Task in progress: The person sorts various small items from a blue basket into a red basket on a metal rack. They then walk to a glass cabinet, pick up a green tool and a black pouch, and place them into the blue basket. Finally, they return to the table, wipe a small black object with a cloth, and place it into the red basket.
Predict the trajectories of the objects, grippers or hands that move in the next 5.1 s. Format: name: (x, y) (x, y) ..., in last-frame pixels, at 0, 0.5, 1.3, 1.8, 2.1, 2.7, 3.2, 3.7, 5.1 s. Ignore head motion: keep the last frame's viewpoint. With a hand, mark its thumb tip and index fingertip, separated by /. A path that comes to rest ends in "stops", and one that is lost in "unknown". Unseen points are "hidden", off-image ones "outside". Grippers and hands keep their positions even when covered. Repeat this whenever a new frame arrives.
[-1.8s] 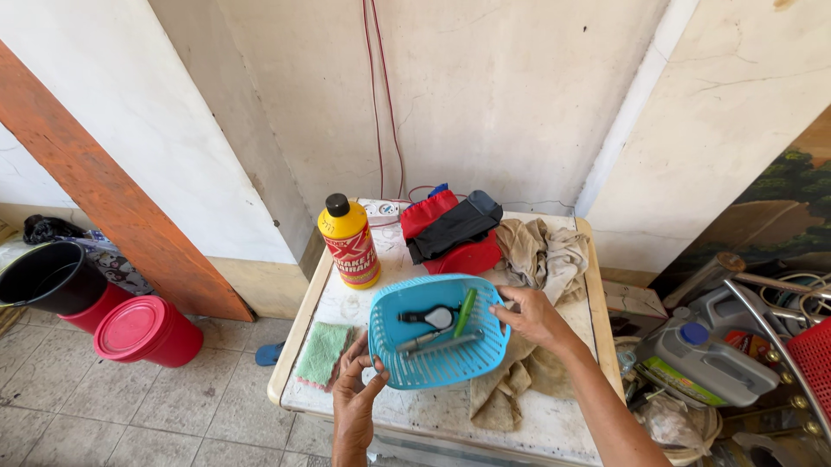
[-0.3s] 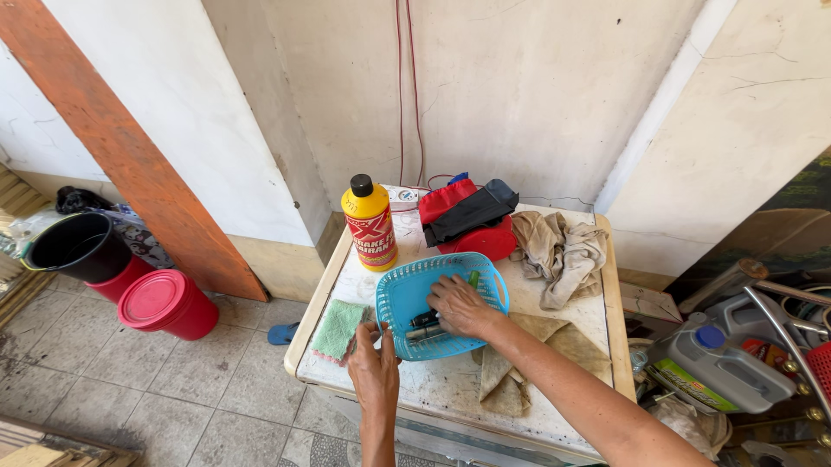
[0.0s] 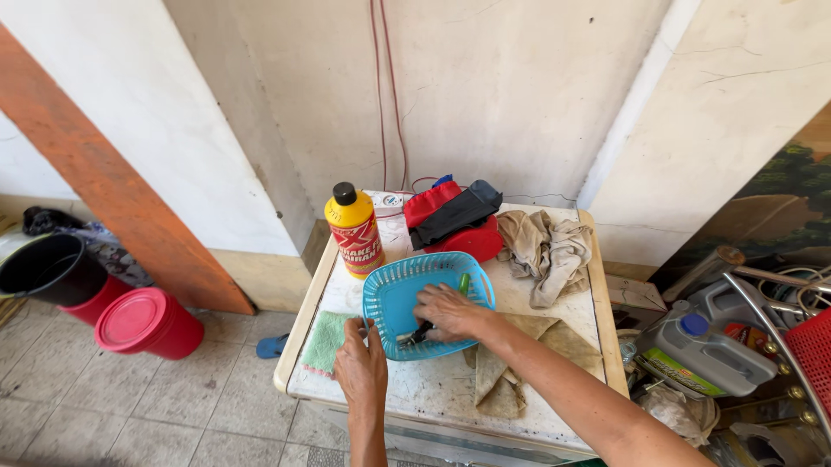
blue plastic basket: (426, 305) (422, 343) stops
black tire pressure gauge with white dial: (421, 331) (479, 285) (667, 312) (692, 308) (714, 291) (770, 307) (727, 286) (682, 267) (570, 302)
stained olive-beige rag: (522, 363) (522, 363) (537, 380) (590, 344) (585, 368) (587, 358) (598, 328) (592, 329) (532, 342)
left hand: (372, 326)/(364, 324) (390, 322)/(370, 310) (494, 314)/(502, 298) (510, 314)/(508, 294) (526, 324)/(518, 292) (527, 318)/(532, 296) (517, 306)/(510, 289) (486, 287)/(514, 302) (509, 303)/(519, 294)
right hand: (432, 337)/(427, 324) (441, 286)/(440, 276) (565, 347)/(558, 336) (603, 298)/(604, 288) (545, 300)/(542, 282) (553, 289)/(551, 280) (592, 285)/(575, 261) (545, 282)/(543, 263) (522, 333)/(532, 310)

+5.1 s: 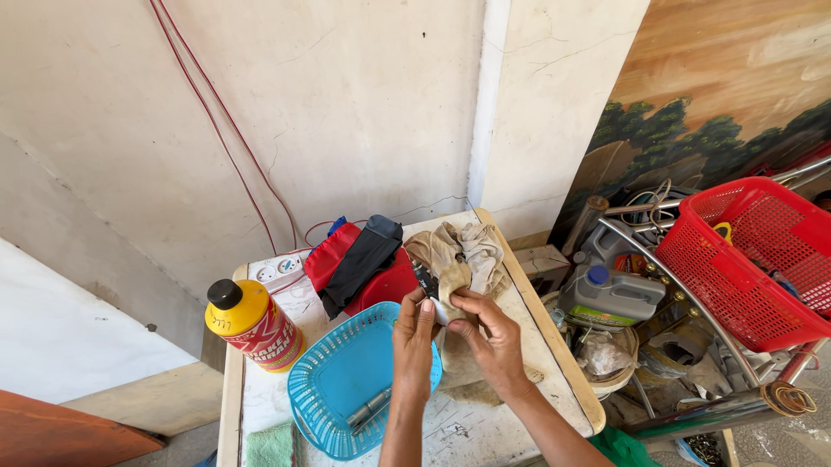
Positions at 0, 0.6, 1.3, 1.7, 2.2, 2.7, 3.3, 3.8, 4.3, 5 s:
black tire pressure gauge with white dial: (435, 298) (438, 306) (423, 304) (428, 302) (408, 292) (436, 292) (438, 293) (446, 295) (454, 299) (549, 291)
stained olive-beige rag: (457, 331) (467, 347) (455, 331) (465, 344) (449, 339) (461, 341) (460, 346) (469, 343) (478, 349) (508, 364)
left hand: (429, 302)/(435, 289) (429, 307)/(428, 286) (425, 308)/(421, 290) (412, 295)/(419, 280) (411, 296)/(412, 285) (437, 310)/(420, 300) (443, 311)/(428, 285) (446, 310)/(434, 284) (455, 311)/(452, 291) (531, 301)/(523, 295)
right hand: (450, 325)/(451, 300) (469, 310)/(470, 300) (455, 321)/(439, 300) (468, 315)/(454, 303) (449, 334)/(436, 329) (459, 292)/(464, 282) (459, 291)/(461, 283) (469, 287)/(471, 274) (492, 278)/(492, 271) (569, 286)/(554, 287)

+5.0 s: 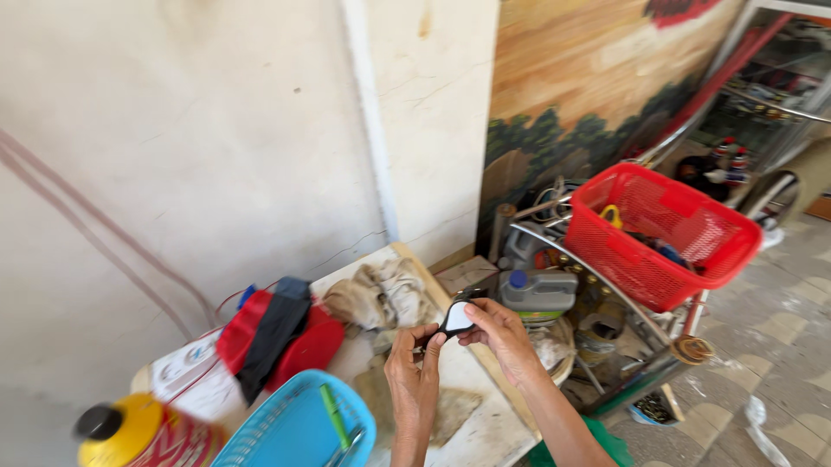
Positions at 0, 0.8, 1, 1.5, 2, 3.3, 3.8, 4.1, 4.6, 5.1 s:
black tire pressure gauge with white dial: (454, 319) (638, 287) (671, 280) (642, 278) (635, 288) hidden hidden hidden hidden hidden
stained olive-beige rag: (435, 405) hidden hidden hidden hidden (420, 381) (404, 397) (415, 393) (405, 403) (409, 403)
left hand: (440, 335)/(432, 330) (578, 289)/(585, 285) (605, 289)/(609, 287) (609, 276)/(614, 263) (612, 284)/(614, 271) (391, 368)/(372, 355) (412, 369)/(407, 355) (373, 386)/(376, 378) (347, 416)/(327, 422) (333, 402)/(336, 400)
right hand: (471, 307)/(461, 311) (661, 292)/(656, 289) (687, 285)/(687, 286) (643, 276)/(655, 286) (652, 275)/(660, 268) (421, 363)/(410, 348) (408, 357)/(394, 345) (411, 337)/(407, 333) (391, 365)/(397, 354) (396, 358)/(403, 343)

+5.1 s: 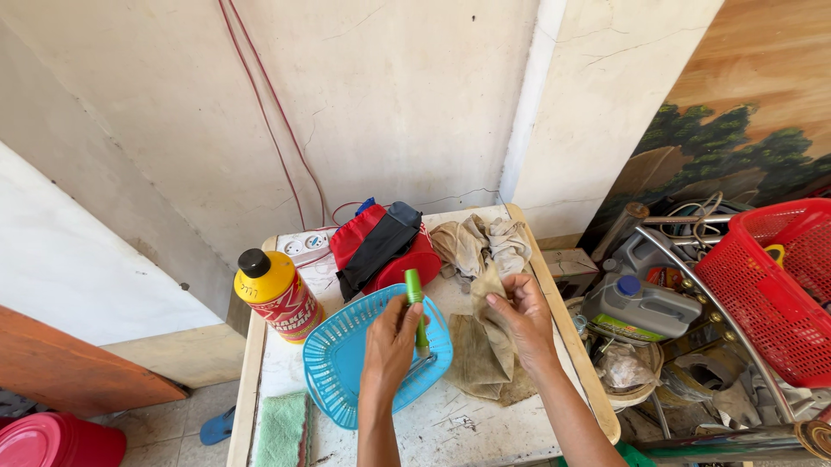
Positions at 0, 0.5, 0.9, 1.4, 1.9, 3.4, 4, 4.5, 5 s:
green-handled tool: (417, 309) (461, 311) (465, 323) (470, 315) (463, 317) (452, 320) (510, 305) (650, 324) (819, 346)
stained olive-beige rag: (487, 340) (478, 354) (480, 354) (480, 347) (478, 346) (477, 360) (490, 358) stops
left hand: (420, 307)/(420, 307) (464, 317)/(465, 301) (474, 327)/(465, 300) (460, 325)/(466, 292) (457, 317)/(463, 295) (435, 289)/(454, 276) (483, 297)/(485, 286) (624, 340)/(641, 330) (768, 387)/(789, 352)
right hand: (489, 295)/(500, 285) (478, 309)/(465, 302) (479, 303)/(466, 295) (485, 299)/(474, 283) (481, 294)/(477, 281) (485, 325)/(472, 325) (502, 325)/(491, 319) (632, 338)/(611, 336) (782, 365)/(762, 363)

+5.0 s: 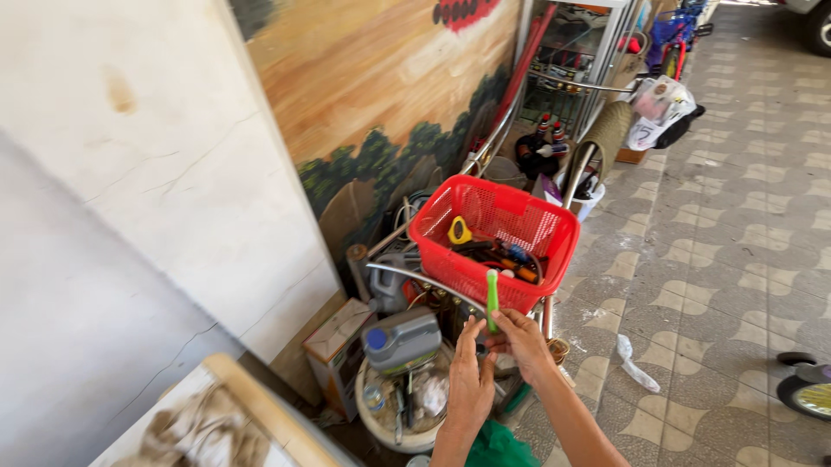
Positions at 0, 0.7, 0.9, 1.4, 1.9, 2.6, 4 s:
green-handled tool: (492, 300) (505, 279) hidden hidden hidden hidden hidden
left hand: (491, 355)/(482, 319) (502, 318)/(486, 305) (487, 324)/(472, 311) (429, 363)/(411, 339) outside outside outside
right hand: (497, 314)/(490, 319) (524, 276)/(527, 268) (523, 278)/(523, 272) (428, 313)/(422, 310) outside outside outside

